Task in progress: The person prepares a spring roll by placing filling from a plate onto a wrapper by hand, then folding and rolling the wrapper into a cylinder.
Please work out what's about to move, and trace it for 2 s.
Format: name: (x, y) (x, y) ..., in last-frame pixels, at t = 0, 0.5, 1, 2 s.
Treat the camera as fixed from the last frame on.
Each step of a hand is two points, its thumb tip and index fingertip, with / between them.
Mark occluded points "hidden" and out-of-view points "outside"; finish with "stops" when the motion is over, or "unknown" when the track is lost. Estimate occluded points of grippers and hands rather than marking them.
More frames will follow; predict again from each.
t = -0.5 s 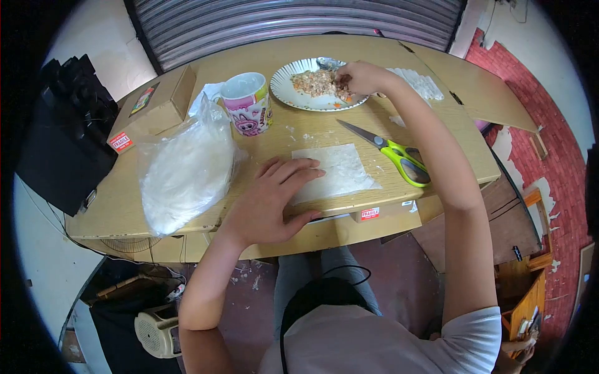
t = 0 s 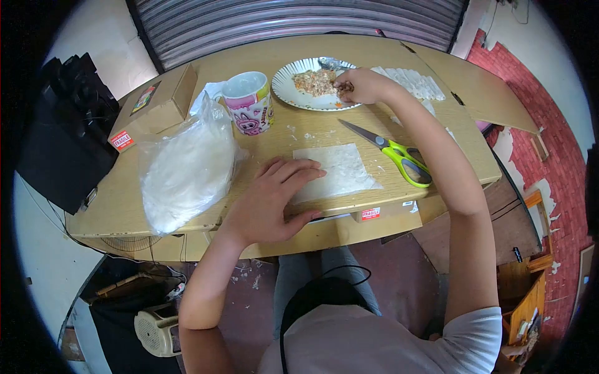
portion of minced spring roll filling: (343, 90) (340, 88) (342, 72) (327, 180)
left hand: (314, 213)/(322, 173) (314, 214)/(321, 173) (310, 204)/(315, 168) (305, 198)/(306, 163)
right hand: (342, 101)/(334, 85) (343, 95)/(336, 88) (349, 66)/(345, 66) (341, 192)/(330, 170)

